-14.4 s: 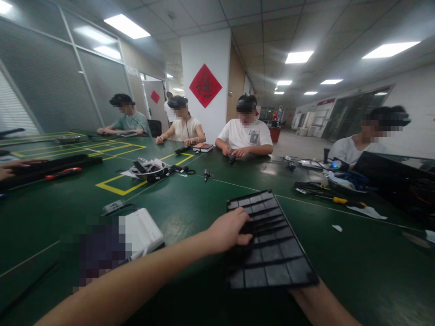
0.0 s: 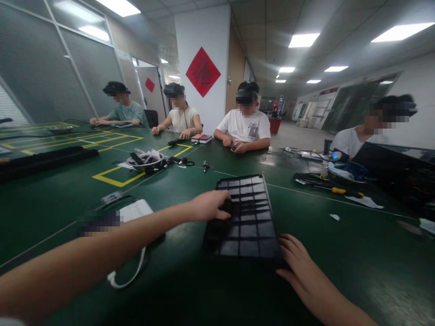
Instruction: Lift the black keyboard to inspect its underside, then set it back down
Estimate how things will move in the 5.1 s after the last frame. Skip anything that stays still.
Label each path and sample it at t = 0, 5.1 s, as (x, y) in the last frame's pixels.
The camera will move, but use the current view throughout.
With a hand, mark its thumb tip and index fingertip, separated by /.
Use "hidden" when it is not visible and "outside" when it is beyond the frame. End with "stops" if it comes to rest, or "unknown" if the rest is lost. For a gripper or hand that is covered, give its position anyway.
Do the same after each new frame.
black ribbed keyboard panel: (244, 220) (308, 268)
left hand: (229, 217)/(231, 204) (253, 231)/(255, 232)

